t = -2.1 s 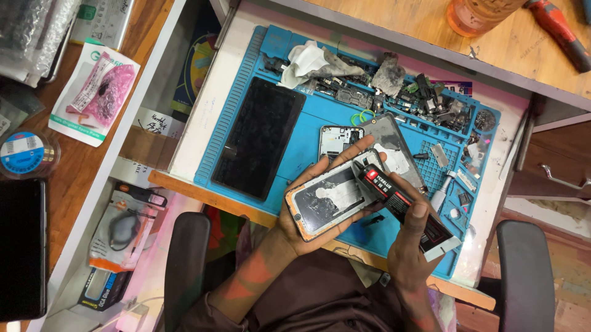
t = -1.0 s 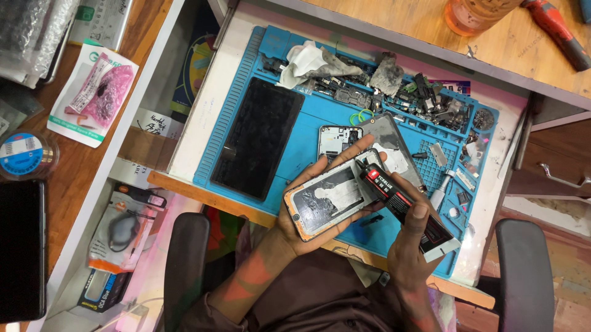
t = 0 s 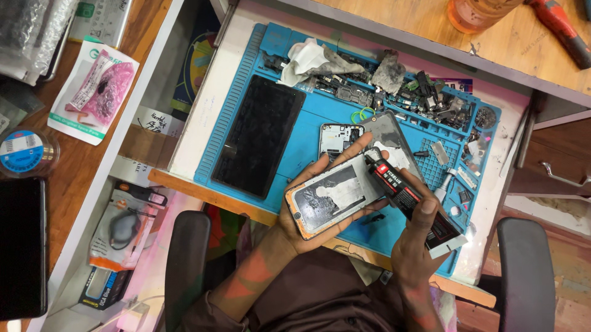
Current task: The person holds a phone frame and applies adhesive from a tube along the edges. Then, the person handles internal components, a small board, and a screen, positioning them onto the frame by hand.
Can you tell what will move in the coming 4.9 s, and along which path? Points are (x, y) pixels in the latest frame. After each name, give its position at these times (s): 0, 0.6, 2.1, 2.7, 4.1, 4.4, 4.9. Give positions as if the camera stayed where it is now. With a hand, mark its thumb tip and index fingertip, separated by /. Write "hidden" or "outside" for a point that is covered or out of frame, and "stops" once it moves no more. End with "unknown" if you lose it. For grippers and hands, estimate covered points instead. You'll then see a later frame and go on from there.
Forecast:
silver phone frame with orange end: (335, 195) (335, 195) (336, 195) (337, 195) (332, 191) (318, 209) (333, 215)
black and red adhesive tube: (416, 203) (418, 204) (424, 204) (426, 204) (445, 209) (446, 207) (456, 213)
left hand: (322, 154)/(369, 138) (322, 155)/(369, 139) (323, 155)/(372, 140) (323, 156)/(370, 139) (318, 169)/(364, 149) (319, 190)/(341, 159) (322, 177)/(328, 149)
right hand: (433, 205)/(408, 177) (433, 204)/(410, 176) (441, 201)/(417, 173) (442, 202)/(422, 175) (475, 218)/(440, 177) (483, 218)/(442, 177) (495, 225)/(447, 178)

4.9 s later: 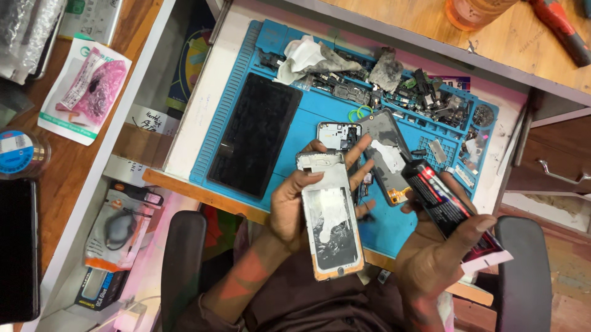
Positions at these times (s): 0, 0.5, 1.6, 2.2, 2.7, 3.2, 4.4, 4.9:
silver phone frame with orange end: (329, 216) (329, 233) (343, 218) (340, 221) stops
black and red adhesive tube: (453, 213) (475, 211) (470, 206) (416, 239) (388, 234) (384, 233) stops
left hand: (317, 177)/(323, 149) (327, 187)/(342, 161) (373, 270)/(366, 173) (283, 175)/(361, 164) (303, 165)/(368, 160) (305, 165)/(368, 164) (302, 161)/(364, 162) (301, 163)/(364, 162)
right hand: (492, 226)/(445, 178) (518, 221)/(462, 180) (510, 230)/(463, 186) (446, 266)/(416, 208) (411, 251)/(382, 199) (401, 244)/(380, 198) (402, 237)/(383, 191) (400, 236)/(383, 192)

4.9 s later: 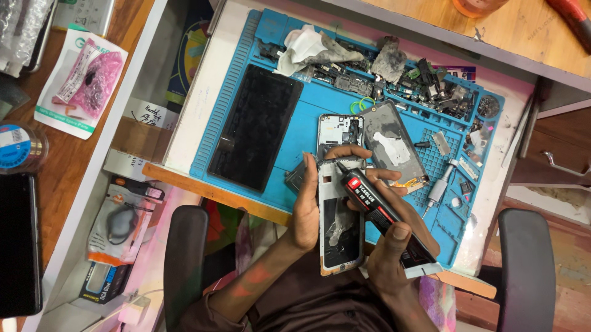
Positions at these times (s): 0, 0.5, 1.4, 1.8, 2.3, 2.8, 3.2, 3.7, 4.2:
black and red adhesive tube: (386, 220) (387, 220) (393, 220) (394, 220) (395, 219) (398, 218) (401, 218) (402, 218) (406, 218)
right hand: (401, 228)/(384, 184) (402, 228)/(385, 183) (412, 231)/(385, 181) (412, 232)/(388, 183) (413, 229)/(391, 183) (413, 228)/(393, 183) (417, 227)/(394, 181) (421, 228)/(393, 175) (422, 226)/(400, 179)

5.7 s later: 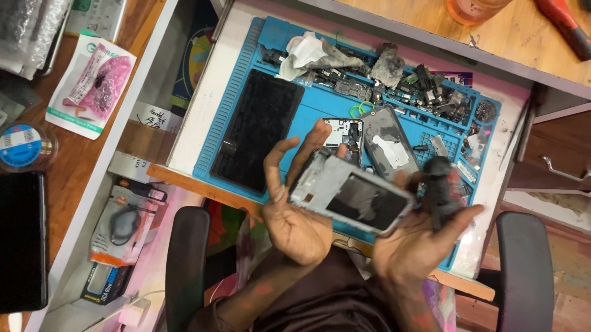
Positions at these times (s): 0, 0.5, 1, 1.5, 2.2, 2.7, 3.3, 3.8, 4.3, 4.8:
silver phone frame with orange end: (351, 193) (416, 197) (386, 209) (350, 183) stops
black and red adhesive tube: (443, 196) (568, 185) (480, 169) (434, 226) (364, 240) (364, 237) (364, 238) (364, 237) (370, 233) (368, 233)
left hand: (279, 188)/(297, 137) (316, 193)/(348, 193) (351, 175)/(405, 170) (320, 152)/(370, 143) (326, 157)/(373, 144) (327, 158)/(374, 146) (328, 159)/(375, 148) (326, 157)/(375, 146) stops
right hand: (490, 211)/(450, 172) outside/(545, 174) (535, 169)/(481, 152) (467, 243)/(428, 199) (363, 248)/(361, 208) (368, 242)/(363, 207) (368, 243)/(363, 206) (367, 244)/(359, 206) (375, 236)/(367, 201) (372, 238)/(365, 202)

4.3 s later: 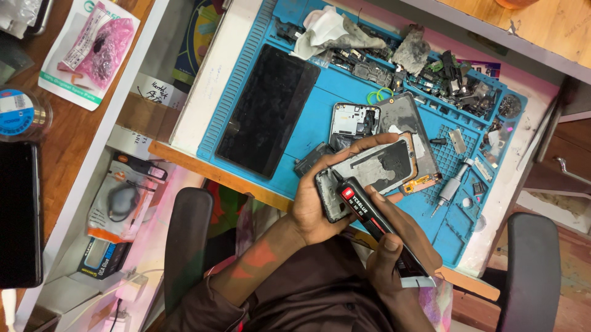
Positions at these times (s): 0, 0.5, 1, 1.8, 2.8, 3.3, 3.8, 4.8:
black and red adhesive tube: (382, 229) (380, 228) (384, 228) (393, 224) (400, 221) (401, 220) (405, 219) (406, 218)
right hand: (390, 233)/(380, 195) (386, 235)/(378, 195) (389, 234)/(380, 195) (402, 227)/(390, 190) (411, 223)/(397, 187) (413, 223)/(402, 186) (418, 224)/(403, 184) (420, 223)/(405, 181)

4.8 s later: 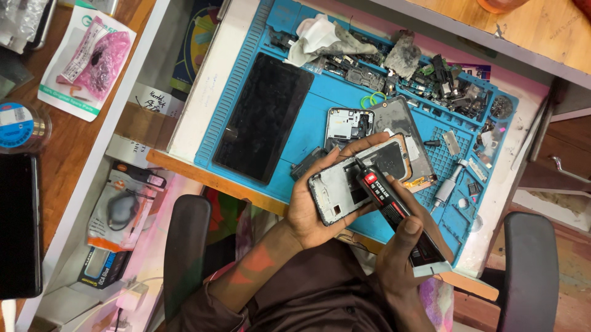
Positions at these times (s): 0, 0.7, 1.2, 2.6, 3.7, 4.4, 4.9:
black and red adhesive tube: (400, 219) (406, 213) (409, 212) (404, 212) (424, 203) (427, 201) (435, 199)
right hand: (413, 223)/(399, 182) (417, 213)/(406, 182) (422, 213)/(409, 180) (416, 215)/(402, 181) (435, 196)/(425, 172) (438, 194)/(427, 171) (445, 193)/(433, 172)

